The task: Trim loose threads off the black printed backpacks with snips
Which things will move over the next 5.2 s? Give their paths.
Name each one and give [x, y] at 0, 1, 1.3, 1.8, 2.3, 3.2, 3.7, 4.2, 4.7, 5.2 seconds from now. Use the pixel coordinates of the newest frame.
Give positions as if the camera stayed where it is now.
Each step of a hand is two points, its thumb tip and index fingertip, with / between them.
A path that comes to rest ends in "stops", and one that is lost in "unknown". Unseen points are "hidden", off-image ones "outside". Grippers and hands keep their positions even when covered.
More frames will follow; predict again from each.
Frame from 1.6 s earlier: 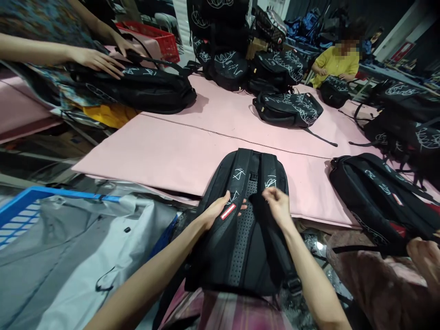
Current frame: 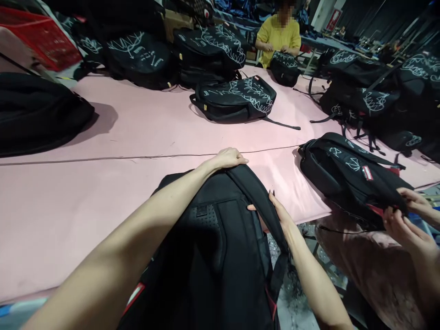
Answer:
black backpack with white print: [206, 252] [202, 273] [196, 269] [199, 274] [201, 279] [205, 279] [200, 279] [197, 289] [200, 297] [203, 282]
small black thread snips: [272, 193] [272, 198] [270, 197] [270, 197] [269, 198] [275, 204] [224, 249] [220, 239] [225, 264] [231, 250]
left hand: [249, 162]/[235, 164] [100, 250]/[105, 216] [109, 200]/[116, 201] [109, 203]/[115, 201] [108, 205]/[120, 200] [283, 261]/[278, 266] [201, 207]/[199, 205] [193, 248]/[202, 243] [196, 267]/[206, 258] [223, 222]/[222, 226]
right hand: [269, 194]/[250, 210] [266, 199]/[250, 212] [263, 199]/[248, 210] [263, 199]/[250, 207] [263, 200]/[249, 208] [268, 201]/[250, 210] [243, 246]/[228, 236] [228, 226]/[221, 232] [238, 249]/[223, 251] [239, 239]/[226, 242]

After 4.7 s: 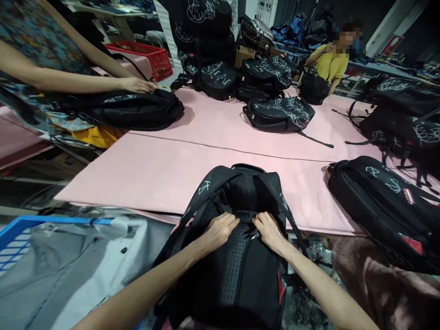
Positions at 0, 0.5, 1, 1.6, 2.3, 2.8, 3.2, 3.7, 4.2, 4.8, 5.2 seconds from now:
black backpack with white print: [232, 247] [235, 240] [236, 237] [236, 237] [235, 245] [231, 240] [232, 234] [231, 236] [232, 237] stops
small black thread snips: [252, 234] [258, 224] [274, 193] hidden hidden hidden hidden hidden hidden hidden hidden
left hand: [234, 226]/[240, 223] [254, 203]/[253, 207] [251, 197]/[254, 197] [246, 197]/[248, 195] [235, 212]/[237, 214] [231, 218]/[237, 219] [231, 215]/[237, 216] [231, 214]/[236, 216] [239, 205]/[241, 200] [236, 199]/[237, 202] [237, 197]/[237, 201]
right hand: [263, 226]/[252, 224] [266, 219]/[255, 218] [274, 194]/[272, 184] [257, 196]/[256, 195] [257, 200]/[257, 193] [250, 207]/[251, 207] [248, 205]/[249, 206] [247, 197]/[249, 200] [253, 190]/[253, 196] [250, 202]/[252, 205] [246, 202]/[247, 204]

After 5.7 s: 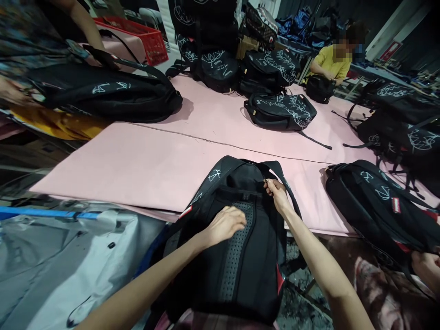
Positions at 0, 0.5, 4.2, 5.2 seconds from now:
black backpack with white print: [232, 240] [233, 246] [255, 220] [259, 226]
small black thread snips: [265, 184] [283, 223] [317, 281] [306, 287]
left hand: [244, 225]/[244, 228] [254, 231]/[250, 238] [232, 231]/[237, 234] [235, 240]/[227, 243]
right hand: [269, 181]/[264, 182] [283, 215]/[278, 215] [305, 272]/[302, 259] [299, 282]/[294, 280]

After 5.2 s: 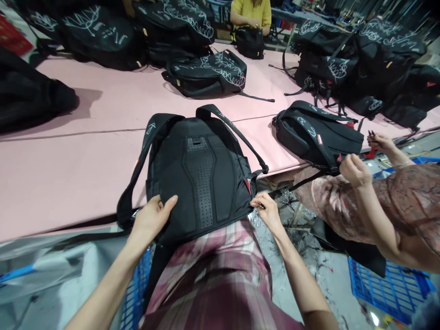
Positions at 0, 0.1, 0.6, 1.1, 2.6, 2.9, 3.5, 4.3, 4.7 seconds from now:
small black thread snips: [260, 206] [259, 207] [270, 212] [266, 213] [258, 193] [255, 195] [256, 197] [258, 193] [260, 195]
left hand: [180, 198]/[173, 204] [176, 200]/[166, 209] [252, 205]/[253, 203] [248, 204]/[252, 208] [160, 201]/[159, 197] [164, 207]/[172, 198] [144, 192]/[160, 182] [173, 229]/[175, 232] unknown
right hand: [253, 206]/[249, 207] [255, 203]/[253, 207] [267, 212]/[266, 206] [263, 213]/[260, 211] [248, 192]/[253, 187] [246, 194]/[252, 191] [245, 194]/[252, 192] [249, 193]/[253, 191] [250, 194]/[253, 191]

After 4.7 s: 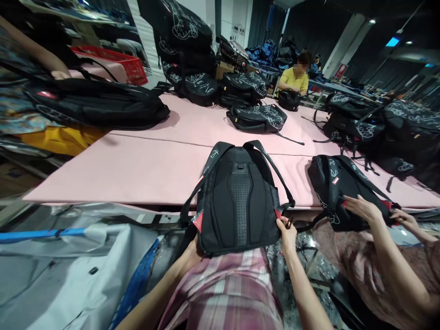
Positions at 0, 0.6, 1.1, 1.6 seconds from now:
black backpack with white print: [238, 200] [249, 175] [255, 173] [186, 189]
small black thread snips: [287, 223] [308, 202] [310, 201] [295, 222]
right hand: [280, 219]/[281, 218] [296, 198]/[294, 189] [298, 195]/[296, 186] [288, 216]/[284, 213]

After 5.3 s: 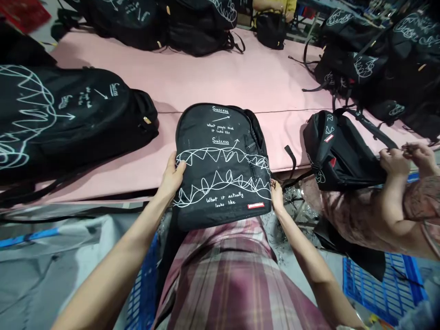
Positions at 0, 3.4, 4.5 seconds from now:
black backpack with white print: [221, 167] [215, 177] [217, 187]
small black thread snips: [273, 182] [278, 141] [276, 148]
left hand: [184, 161]/[175, 152] [233, 195]/[239, 180] [200, 240]/[219, 235]

